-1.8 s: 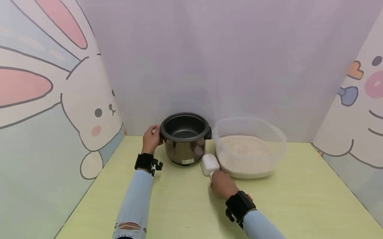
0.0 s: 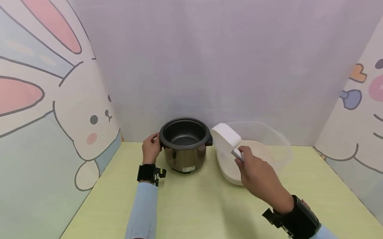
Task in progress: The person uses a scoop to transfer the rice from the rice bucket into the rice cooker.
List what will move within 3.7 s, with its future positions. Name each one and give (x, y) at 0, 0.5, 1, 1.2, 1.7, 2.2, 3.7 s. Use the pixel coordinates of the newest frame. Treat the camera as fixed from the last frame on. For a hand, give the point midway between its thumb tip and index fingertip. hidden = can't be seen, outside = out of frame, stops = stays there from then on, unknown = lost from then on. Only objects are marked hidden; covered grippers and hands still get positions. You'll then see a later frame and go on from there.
white plastic rice scoop: (227, 139) (239, 121) (251, 129) (251, 132) (256, 138) (259, 142) (244, 153)
right hand: (240, 156) (250, 138) (258, 141) (258, 145) (263, 152) (265, 154) (253, 160)

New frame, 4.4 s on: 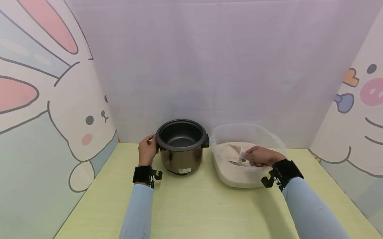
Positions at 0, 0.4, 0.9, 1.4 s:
white plastic rice scoop: (237, 153) (234, 150) (236, 146) (240, 135)
right hand: (245, 158) (246, 155) (246, 153) (249, 142)

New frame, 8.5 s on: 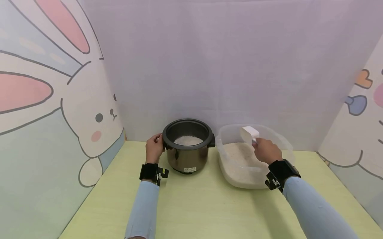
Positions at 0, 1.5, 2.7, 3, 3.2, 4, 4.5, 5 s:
white plastic rice scoop: (250, 135) (242, 151) (237, 154) (235, 155) (234, 155) (234, 152) (233, 148) (233, 145)
right hand: (255, 146) (249, 159) (244, 160) (243, 161) (243, 161) (243, 156) (243, 154) (244, 151)

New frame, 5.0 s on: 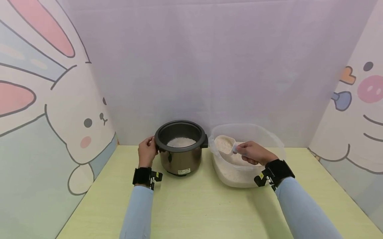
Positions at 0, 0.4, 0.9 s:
white plastic rice scoop: (226, 145) (227, 144) (232, 131)
right hand: (237, 151) (238, 149) (242, 138)

